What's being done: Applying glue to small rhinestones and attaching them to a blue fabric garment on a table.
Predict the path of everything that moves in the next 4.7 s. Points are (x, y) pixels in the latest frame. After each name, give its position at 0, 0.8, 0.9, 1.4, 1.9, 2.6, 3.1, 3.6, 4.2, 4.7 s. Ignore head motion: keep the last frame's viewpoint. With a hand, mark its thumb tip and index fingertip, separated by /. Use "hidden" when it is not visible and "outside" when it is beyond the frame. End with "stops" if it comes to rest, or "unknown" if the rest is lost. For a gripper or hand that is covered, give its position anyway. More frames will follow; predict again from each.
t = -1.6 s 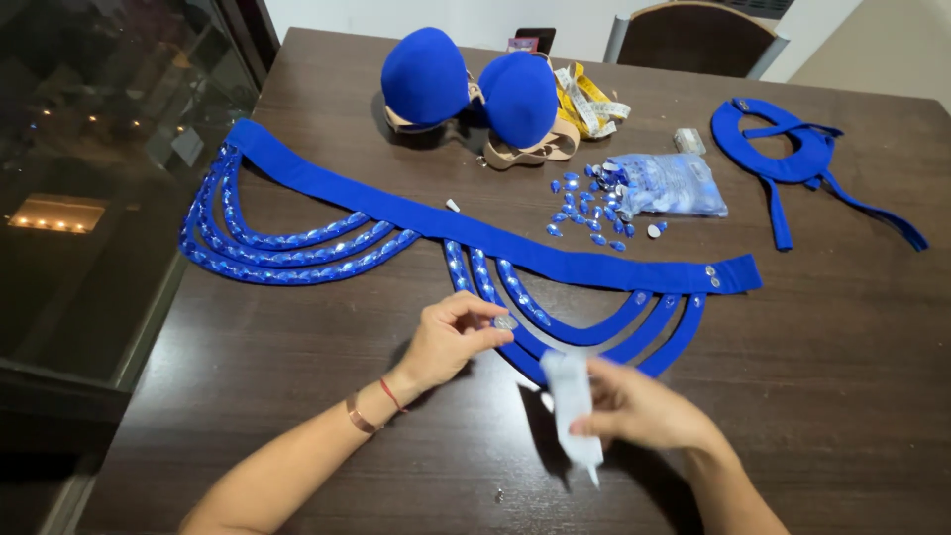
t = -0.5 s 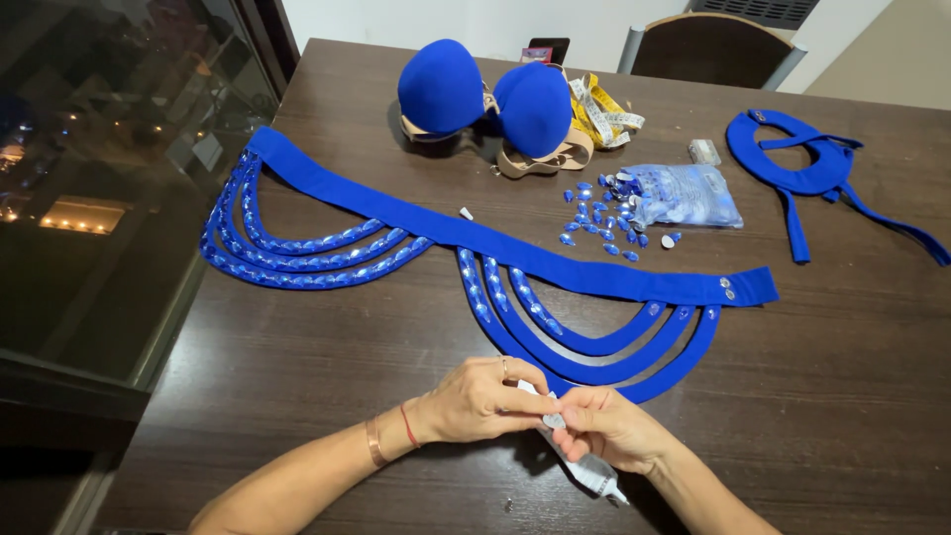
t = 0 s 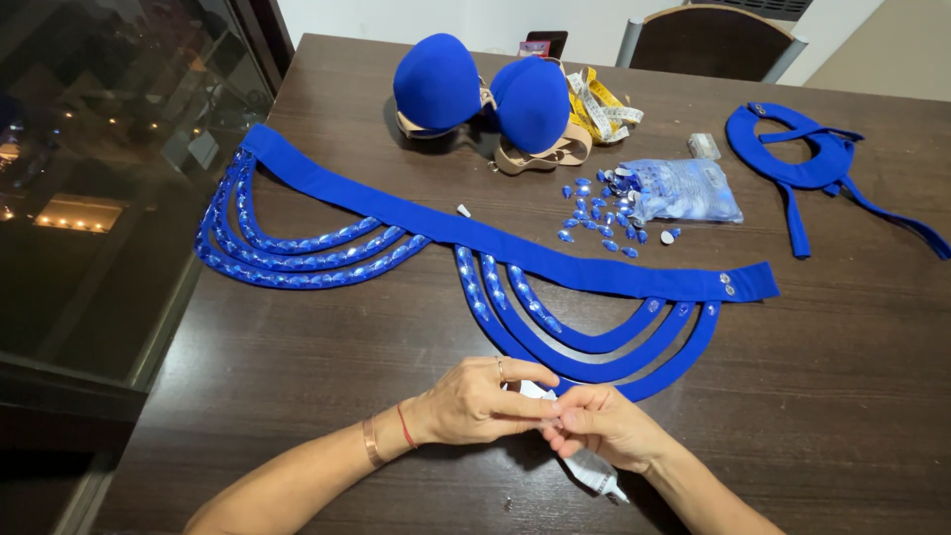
blue teardrop rhinestone: (556, 422) (529, 321) (517, 321) (507, 320) (511, 323) (511, 321) (506, 320) (506, 320) (506, 320) hidden
blue teardrop rhinestone: hidden hidden hidden hidden hidden hidden hidden (594, 200) (591, 185) (490, 295)
left hand: (543, 421)/(556, 412) (488, 326)/(490, 322) (490, 337)/(489, 335) (498, 356)/(486, 353) (498, 359)/(486, 353) (498, 357)/(487, 352) (497, 342)/(482, 346) (498, 345)/(455, 355) (450, 284)/(459, 287) (501, 305)/(499, 287)
right hand: (563, 418)/(547, 421) (534, 329)/(533, 320) (519, 325)/(523, 318) (510, 326)/(516, 319) (514, 330)/(523, 318) (507, 323)/(519, 318) (590, 223)/(593, 196) (590, 211)/(592, 202) (591, 198)/(587, 184) (509, 299)/(497, 298)

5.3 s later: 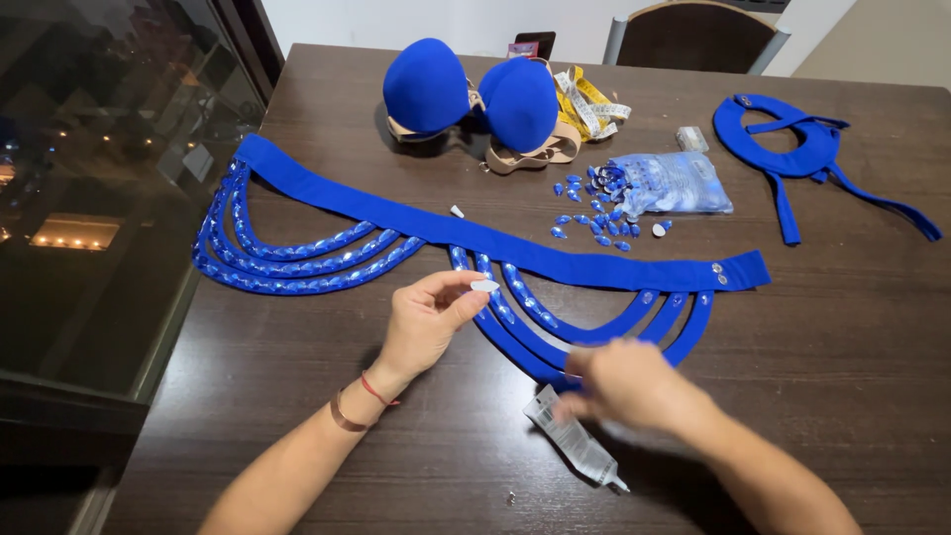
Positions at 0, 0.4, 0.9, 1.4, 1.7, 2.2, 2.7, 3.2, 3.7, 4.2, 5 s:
B-7000 glue tube: (575, 441) (584, 445) (661, 325) (632, 373) (629, 372) (628, 373) (629, 376) (662, 342) (590, 381) (582, 441) (582, 441)
blue teardrop rhinestone: (484, 285) (485, 294) (530, 338) (537, 343) (538, 344) (535, 342) (534, 340) (533, 336) (526, 325) (541, 355) (540, 335)
left hand: (488, 294)/(482, 274) (484, 307)/(483, 284) (528, 349)/(531, 323) (534, 347)/(542, 328) (536, 348)/(544, 329) (534, 346)/(539, 326) (532, 344)/(538, 324) (531, 342)/(535, 320) (522, 335)/(527, 315) (533, 360)/(545, 343) (518, 334)/(538, 317)
right hand: (555, 411)/(579, 378) (558, 457)/(572, 430) (629, 351)/(625, 314) (572, 355)/(604, 350) (571, 353)/(602, 352) (575, 352)/(602, 357) (581, 353)/(608, 358) (599, 325)/(624, 322) (579, 407)/(576, 393) (577, 369)/(558, 360) (547, 348)/(543, 339)

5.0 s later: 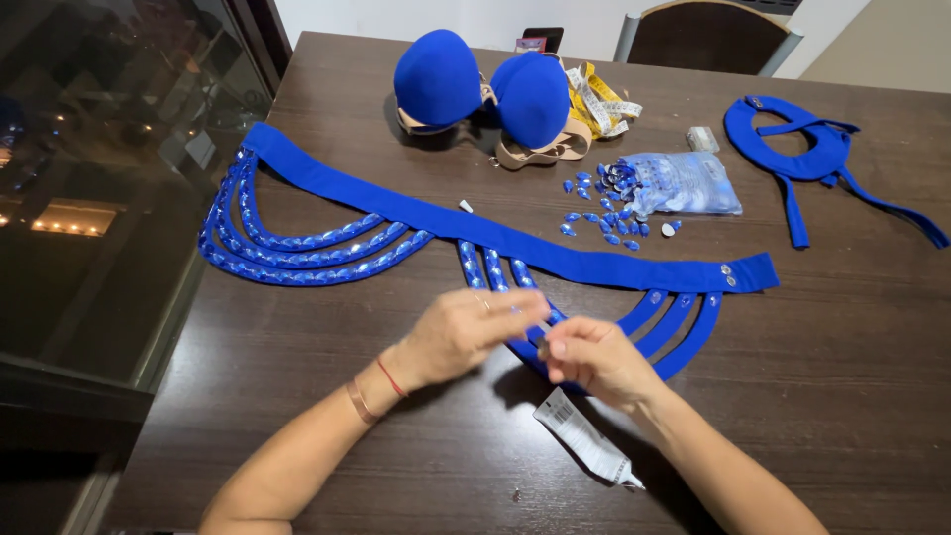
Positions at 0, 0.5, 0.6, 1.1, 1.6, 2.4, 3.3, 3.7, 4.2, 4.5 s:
blue teardrop rhinestone: (547, 333) (501, 327) (500, 328) (494, 326) (504, 330) (500, 326) stops
left hand: (527, 332)/(548, 315) (487, 327)/(470, 319) (487, 328)/(472, 321) (485, 325)/(474, 323) (487, 325)/(482, 325) (484, 325)/(480, 325) (484, 296)/(467, 244) (482, 296)/(439, 235) (481, 286)/(443, 223) (480, 299)/(456, 250)
right hand: (553, 346)/(549, 337) (503, 333)/(510, 324) (499, 330)/(508, 323) (494, 333)/(503, 326) (518, 332)/(513, 319) (517, 333)/(509, 322) (528, 313)/(529, 287) (609, 324)/(627, 279) (610, 312)/(631, 270) (680, 283)/(681, 264)

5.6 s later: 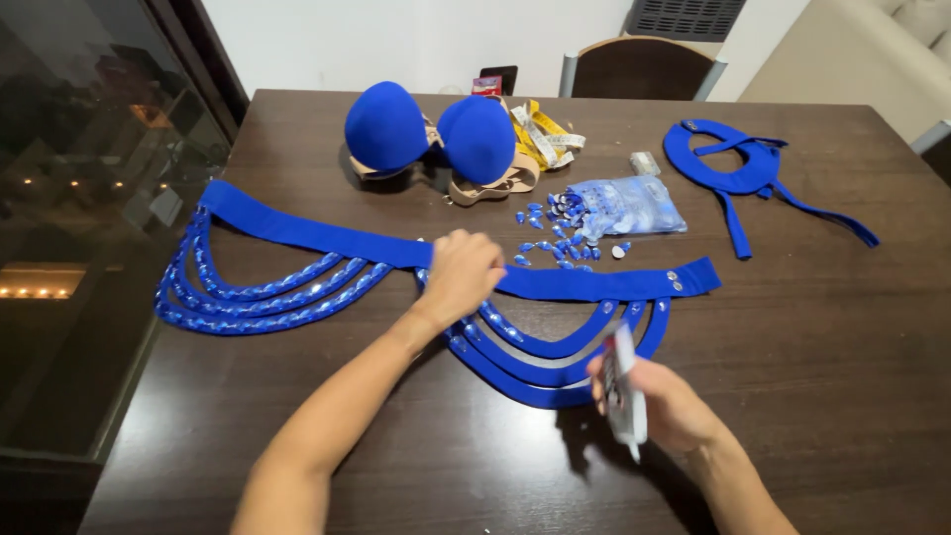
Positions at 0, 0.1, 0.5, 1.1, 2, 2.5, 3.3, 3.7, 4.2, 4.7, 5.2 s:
B-7000 glue tube: (624, 392) (645, 360) (708, 326) (698, 343) (593, 392) (638, 384) (616, 405) (621, 403) (627, 403) (612, 375) (507, 465)
blue teardrop rhinestone: hidden hidden hidden (579, 290) (534, 414) (531, 370) (533, 377) (533, 377) (534, 376) (523, 361) (515, 376)
left hand: (506, 269)/(496, 276) (540, 257)/(525, 251) (579, 222)/(574, 210) (583, 298)/(585, 296) (531, 419)/(540, 395) (528, 379)/(531, 361) (530, 386)/(536, 372) (530, 387)/(536, 372) (529, 386)/(535, 371) (518, 373)/(520, 354) (508, 384)/(512, 367)
right hand: (631, 375)/(589, 373) (665, 336)/(616, 339) (682, 332)/(678, 324) (667, 342)/(657, 331) (582, 382)/(573, 380) (581, 383)/(586, 366) (564, 390)/(570, 381) (570, 385)/(574, 377) (576, 382)/(580, 377) (571, 403)/(593, 363) (524, 463)/(518, 410)

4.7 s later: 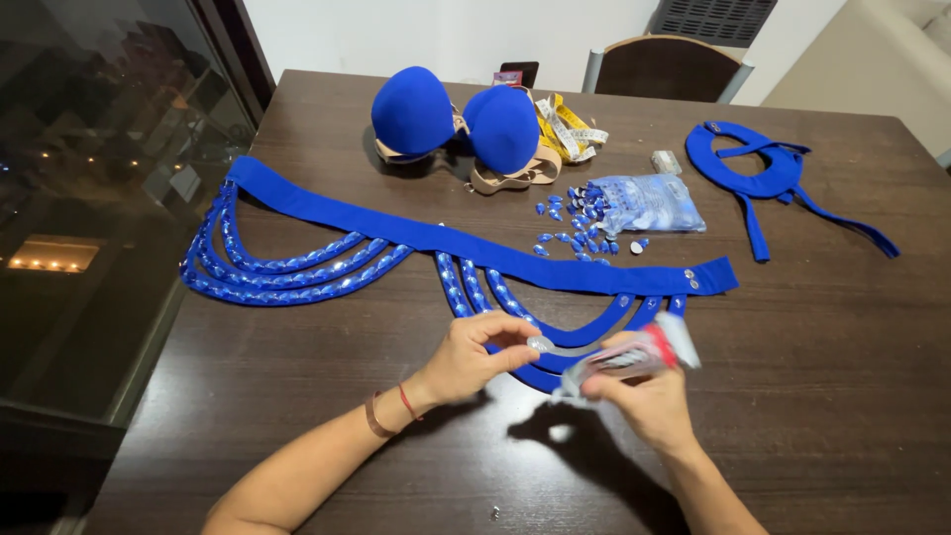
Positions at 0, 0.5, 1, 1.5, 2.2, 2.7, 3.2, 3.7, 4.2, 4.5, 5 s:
B-7000 glue tube: (629, 358) (520, 440) (520, 440) (520, 440) (520, 440) (520, 440) (520, 440) (520, 440) (520, 450) (545, 448) (707, 341)
blue teardrop rhinestone: (539, 343) (532, 356) (541, 410) (526, 346) (503, 333) (502, 332) (504, 331) (502, 331) (507, 336) hidden hidden
left hand: (534, 355)/(537, 336) (524, 364)/(529, 347) (522, 406)/(543, 407) (488, 341)/(495, 326) (486, 346)/(485, 333) (494, 364)/(491, 335) (494, 369)/(487, 336) (485, 353)/(468, 351) (537, 271)/(515, 265) (584, 219)/(579, 219) (598, 209)/(599, 215)
right hand: (583, 388)/(608, 350) (533, 443)/(530, 393) (551, 417)/(539, 413) (527, 354)/(524, 345) (503, 340)/(508, 333) (505, 340)/(506, 329) (512, 335)/(511, 328) (502, 336)/(503, 329) (509, 483)/(526, 415) (534, 474)/(549, 453) (704, 341)/(689, 364)

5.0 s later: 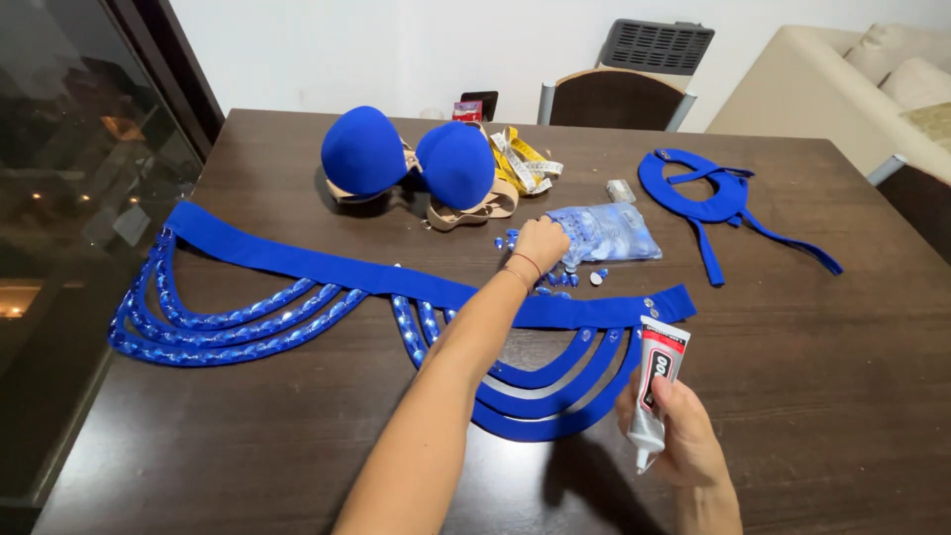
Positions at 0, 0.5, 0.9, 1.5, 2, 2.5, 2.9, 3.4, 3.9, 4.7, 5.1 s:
B-7000 glue tube: (655, 386) (657, 374) (616, 401) (602, 428) (596, 433) (599, 437) (597, 441) (599, 443) (598, 439) (566, 427) (521, 490)
blue teardrop rhinestone: hidden (570, 239) (517, 372) (514, 393) (517, 395) (514, 397) (512, 396) (511, 393) (512, 394) (498, 371) (469, 380)
left hand: (555, 240)/(557, 246) (567, 247)/(571, 243) (510, 379)/(521, 360) (508, 399)/(521, 379) (509, 403)/(523, 381) (508, 403)/(521, 383) (507, 402)/(521, 383) (504, 401)/(519, 381) (504, 401)/(518, 380) (493, 378)/(502, 355) (464, 389)/(473, 369)
right hand: (658, 379)/(646, 401) (636, 377)/(643, 373) (606, 397)/(589, 366) (590, 415)/(578, 392) (578, 417)/(571, 402) (582, 416)/(571, 399) (581, 422)/(568, 406) (587, 427)/(573, 413) (585, 419)/(572, 406) (555, 443)/(557, 381) (514, 511)/(537, 419)

